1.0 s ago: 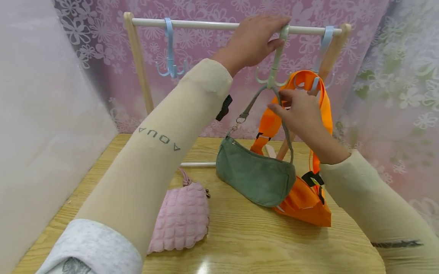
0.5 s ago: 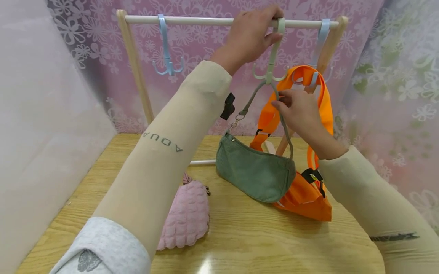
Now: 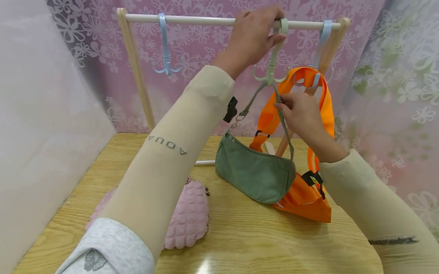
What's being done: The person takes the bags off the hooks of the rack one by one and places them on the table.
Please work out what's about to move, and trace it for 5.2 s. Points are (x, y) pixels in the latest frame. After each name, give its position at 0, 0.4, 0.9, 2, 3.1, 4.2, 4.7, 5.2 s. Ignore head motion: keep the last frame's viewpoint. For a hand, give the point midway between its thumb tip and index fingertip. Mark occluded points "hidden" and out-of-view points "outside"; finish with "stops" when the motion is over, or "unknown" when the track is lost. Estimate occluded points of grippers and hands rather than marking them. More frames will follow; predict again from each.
green shoulder bag: (256, 173) (256, 173) (256, 173) (263, 169) (267, 160) (265, 158) (263, 158) (264, 162)
right hand: (279, 103) (281, 101) (285, 100) (291, 77) (298, 57) (288, 54) (284, 55) (287, 61)

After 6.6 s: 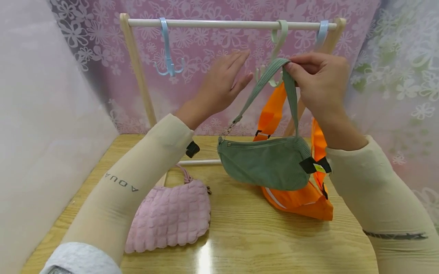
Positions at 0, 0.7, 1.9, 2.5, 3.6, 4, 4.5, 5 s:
green shoulder bag: (265, 162) (266, 171) (264, 193) (253, 203) (236, 218) (232, 211) stops
left hand: (257, 65) (254, 121) (251, 140) (235, 149) (210, 159) (210, 150) (208, 148) (206, 150)
right hand: (291, 62) (298, 70) (323, 93) (317, 106) (271, 138) (264, 135) (252, 139) (243, 143)

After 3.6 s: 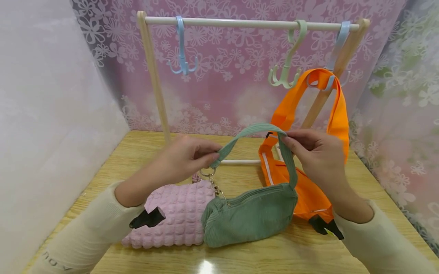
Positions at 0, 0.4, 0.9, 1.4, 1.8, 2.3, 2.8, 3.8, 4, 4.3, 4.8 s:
green shoulder bag: (251, 215) (245, 209) (243, 207) (242, 207) stops
left hand: (226, 156) (224, 148) (220, 145) (217, 148) (211, 152) (210, 152) (216, 161) (216, 161) (217, 162) (221, 163) (231, 160)
right hand: (287, 137) (279, 134) (265, 138) (255, 142) (239, 151) (233, 149) (239, 152) (235, 157) (235, 159) (235, 159) (239, 162)

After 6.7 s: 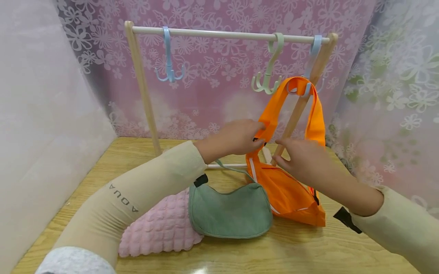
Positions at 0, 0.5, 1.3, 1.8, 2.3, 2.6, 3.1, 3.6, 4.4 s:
left hand: (268, 138) (282, 98) (310, 45) (323, 44) (330, 49) (324, 48) stops
right hand: (280, 151) (301, 132) (320, 96) (311, 102) (314, 101) (315, 102) (321, 102) (323, 100) (336, 80)

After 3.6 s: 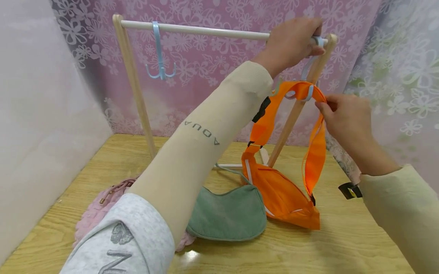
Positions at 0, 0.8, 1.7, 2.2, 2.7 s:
right hand: (322, 102) (336, 82) (347, 62) (361, 45) (350, 42)

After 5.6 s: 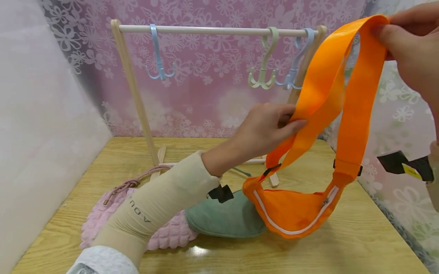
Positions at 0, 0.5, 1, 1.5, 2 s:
orange waist bag: (292, 210) (305, 225) (303, 237) (297, 239) hidden
left hand: (310, 126) (344, 132) (306, 135) (266, 153) unknown

